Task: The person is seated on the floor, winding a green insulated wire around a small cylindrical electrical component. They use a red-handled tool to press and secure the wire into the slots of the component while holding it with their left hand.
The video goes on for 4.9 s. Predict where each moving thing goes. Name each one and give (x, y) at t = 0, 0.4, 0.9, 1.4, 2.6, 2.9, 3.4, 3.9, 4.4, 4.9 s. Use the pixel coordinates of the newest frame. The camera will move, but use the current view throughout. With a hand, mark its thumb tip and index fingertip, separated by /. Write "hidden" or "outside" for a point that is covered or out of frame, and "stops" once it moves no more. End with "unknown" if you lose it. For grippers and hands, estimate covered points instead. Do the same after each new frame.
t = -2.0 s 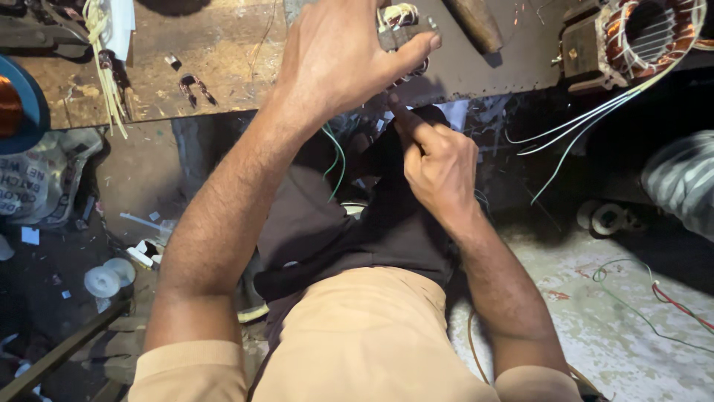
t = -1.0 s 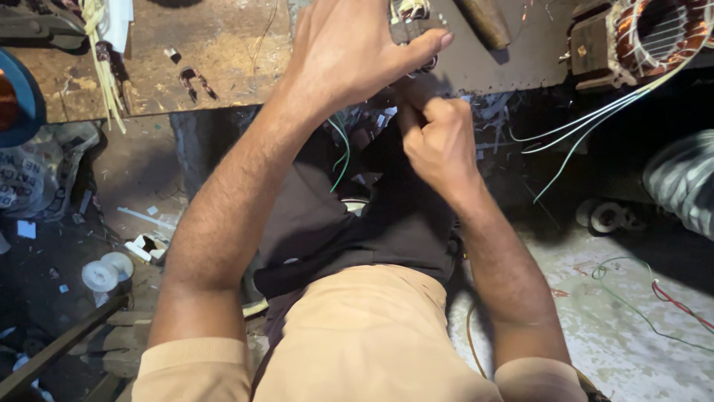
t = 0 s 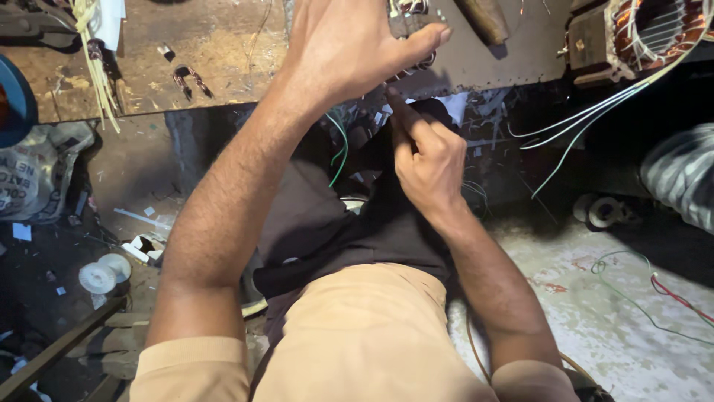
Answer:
small motor stator with green lead wires: (399, 33) (398, 33) (399, 32) (399, 30) (388, 44) (395, 38) (400, 28) (400, 27) (408, 28) (408, 26)
left hand: (439, 36)/outside (437, 35)/(396, 6) (437, 35)/(396, 7) (449, 16)/(400, 2) (430, 4)/(394, 4) (432, 8)/(391, 8) (437, 19)/outside (442, 16)/outside (452, 25)/outside (450, 26)/(401, 11)
right hand: (399, 124)/(391, 87) (398, 123)/(393, 93) (406, 120)/(399, 93) (404, 130)/(394, 97) (393, 124)/(398, 125) (394, 128)/(401, 129) (400, 130)/(386, 97) (397, 139)/(390, 122) (401, 119)/(399, 89) (416, 125)/(398, 86)

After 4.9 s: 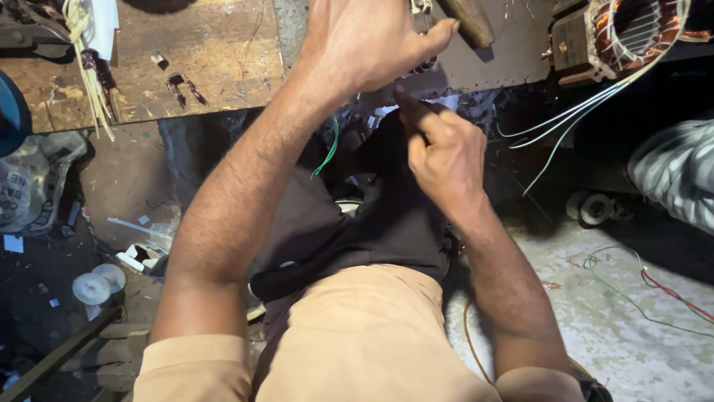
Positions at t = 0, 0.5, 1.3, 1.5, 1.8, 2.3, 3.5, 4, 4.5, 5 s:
small motor stator with green lead wires: (408, 33) (411, 28) (405, 33) (409, 34) (404, 34) (404, 34) (413, 33) (401, 41) (392, 54) (391, 54)
red-handled blade tool: (415, 121) hidden hidden hidden hidden (417, 123) hidden hidden (414, 145) (413, 142)
left hand: (449, 32)/(401, 19) (452, 29)/(410, 13) (447, 7)/(418, 22) (446, 12)/(419, 14) (449, 21)/(410, 19) (453, 21)/(441, 18) (462, 31)/(452, 20) (456, 70)/(445, 28) (453, 66)/(412, 9) (455, 64)/(409, 20)
right hand: (416, 128)/(399, 90) (411, 128)/(408, 111) (406, 124)/(409, 125) (407, 122)/(410, 121) (401, 130)/(389, 84) (417, 121)/(408, 91) (405, 121)/(404, 109) (383, 118)/(377, 97) (406, 137)/(403, 109) (399, 132)/(400, 104)

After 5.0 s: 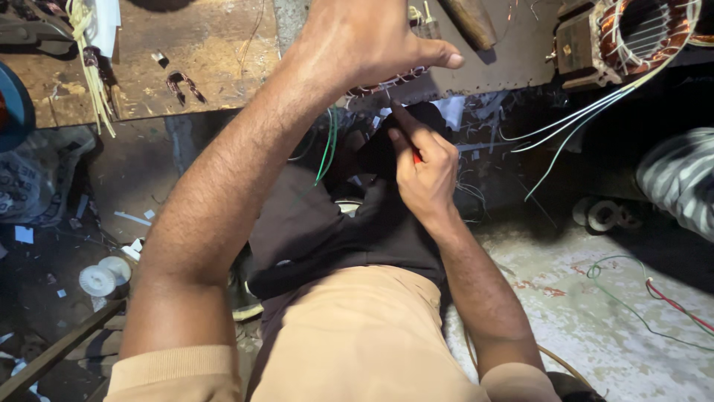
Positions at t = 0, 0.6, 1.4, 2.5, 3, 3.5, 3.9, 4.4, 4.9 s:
small motor stator with green lead wires: (388, 50) (388, 50) (388, 51) (384, 52) (379, 52) (377, 53) (378, 58) (377, 61) (370, 50)
red-handled blade tool: (409, 142) (409, 135) (414, 125) (398, 125) (394, 120) (390, 118) (402, 128) (417, 142) (433, 157)
left hand: (453, 61)/(407, 15) (455, 63)/(414, 16) (455, 60)/(417, 18) (458, 60)/(430, 26) (455, 45)/(427, 39) (452, 42)/(447, 38) (447, 48)/(441, 41) (445, 47)/(424, 47) (427, 21)/(383, 9)
right hand: (396, 131)/(397, 102) (397, 127)/(395, 102) (401, 122)/(397, 96) (402, 139)/(392, 115) (395, 128)/(397, 124) (392, 124)/(394, 125) (393, 128)/(396, 128) (397, 131)/(403, 133) (418, 150)/(421, 130)

